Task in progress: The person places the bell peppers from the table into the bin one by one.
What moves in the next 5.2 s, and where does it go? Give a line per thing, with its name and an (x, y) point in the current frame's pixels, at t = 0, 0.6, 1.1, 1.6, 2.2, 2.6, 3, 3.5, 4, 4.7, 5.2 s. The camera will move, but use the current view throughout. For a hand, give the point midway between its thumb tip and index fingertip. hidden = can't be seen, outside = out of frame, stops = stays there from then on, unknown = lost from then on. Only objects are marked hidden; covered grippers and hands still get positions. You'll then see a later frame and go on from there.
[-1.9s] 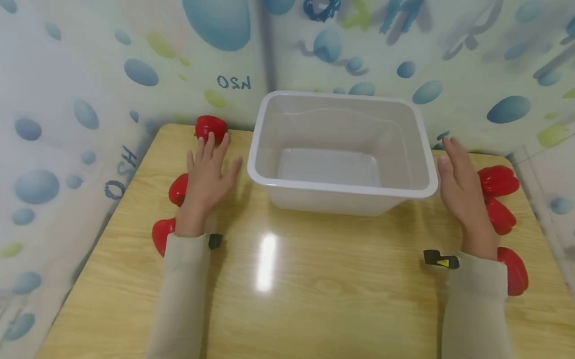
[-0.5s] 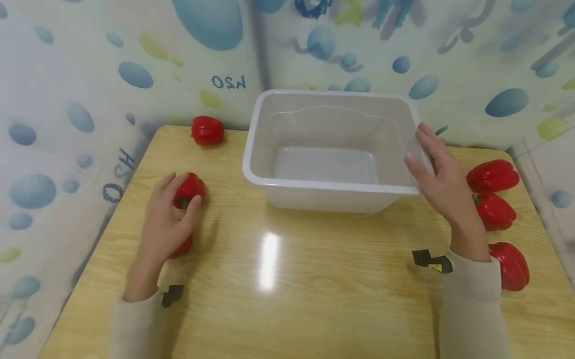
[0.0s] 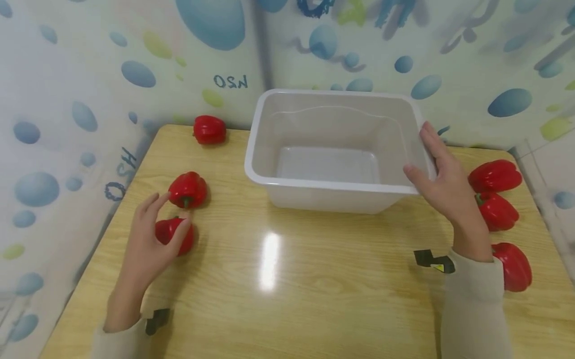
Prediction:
red bell pepper: (174, 235) (174, 235) (174, 235) (174, 235) (176, 234) (179, 233) (184, 230) (182, 227) (180, 215) (192, 186) (196, 163)
left hand: (175, 208) (174, 227) (175, 230) (178, 231) (177, 230) (182, 225) (186, 221) (182, 218) (177, 205) (191, 175) (193, 150)

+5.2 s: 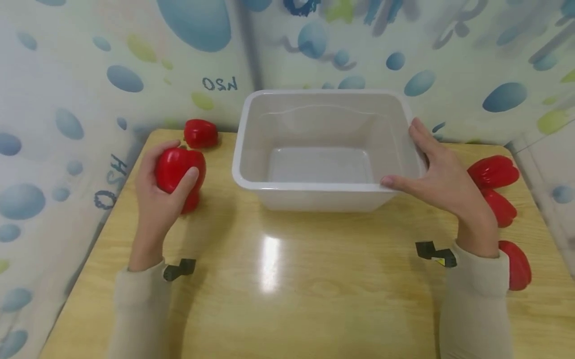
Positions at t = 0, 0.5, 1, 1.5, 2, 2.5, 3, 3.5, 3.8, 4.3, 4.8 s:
red bell pepper: (180, 171) (196, 161) (207, 152) (209, 145) (225, 135) (234, 134) (241, 136) (266, 152) (345, 170) stops
left hand: (181, 155) (197, 144) (205, 136) (208, 131) (224, 131) (231, 133) (236, 135) (237, 137) (228, 140) (192, 170) (167, 191)

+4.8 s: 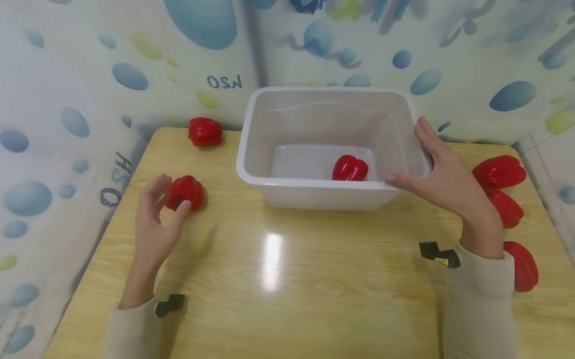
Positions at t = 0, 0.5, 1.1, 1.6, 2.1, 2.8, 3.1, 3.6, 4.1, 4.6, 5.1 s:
red bell pepper: (184, 193) (184, 193) (184, 193) (184, 193) (186, 194) (190, 193) (190, 193) (189, 193) (189, 191) (192, 183) (190, 180)
left hand: (172, 189) (158, 205) (167, 204) (177, 195) (182, 184) (185, 182) (186, 183) (184, 182) (184, 181) (187, 174) (186, 170)

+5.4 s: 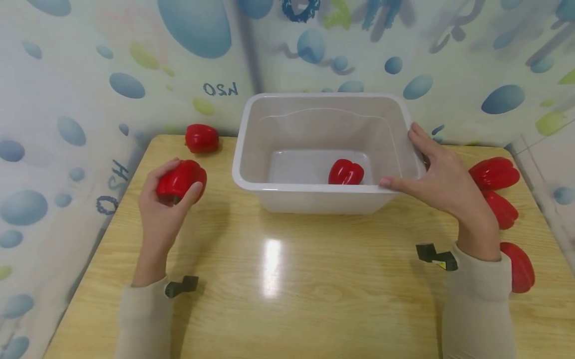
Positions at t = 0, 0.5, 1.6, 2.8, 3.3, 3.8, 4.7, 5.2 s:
red bell pepper: (181, 181) (187, 175) (206, 161) (222, 144) (225, 141) (233, 138) (248, 138) (332, 180)
left hand: (182, 171) (187, 166) (208, 157) (220, 142) (223, 136) (231, 133) (241, 131) (231, 132)

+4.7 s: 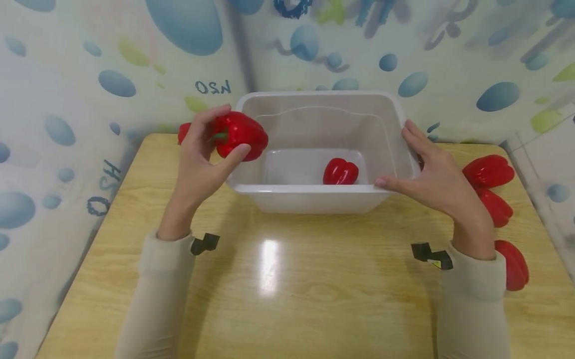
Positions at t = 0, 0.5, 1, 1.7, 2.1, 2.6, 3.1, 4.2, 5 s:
red bell pepper: (241, 137) (328, 177) stops
red bell pepper: (186, 134) (186, 134) (186, 134) (186, 134) (186, 134) (186, 134) (186, 134) (199, 136) (202, 132)
left hand: (232, 130) (223, 131) (209, 141) (196, 157) (191, 163) (185, 158) (191, 151) (193, 133) (196, 126)

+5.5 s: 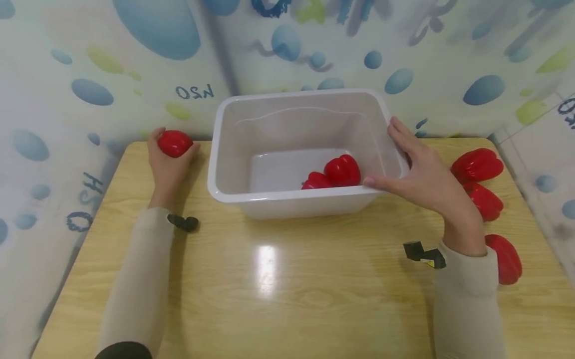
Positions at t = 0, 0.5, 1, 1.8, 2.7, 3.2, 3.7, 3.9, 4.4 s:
red bell pepper: (174, 144) (168, 151) (164, 159) (165, 160) (164, 152) (173, 150) (178, 146) (183, 144) (194, 142)
left hand: (172, 134) (168, 140) (163, 149) (166, 150) (166, 142) (176, 141) (181, 135) (186, 134) (197, 133)

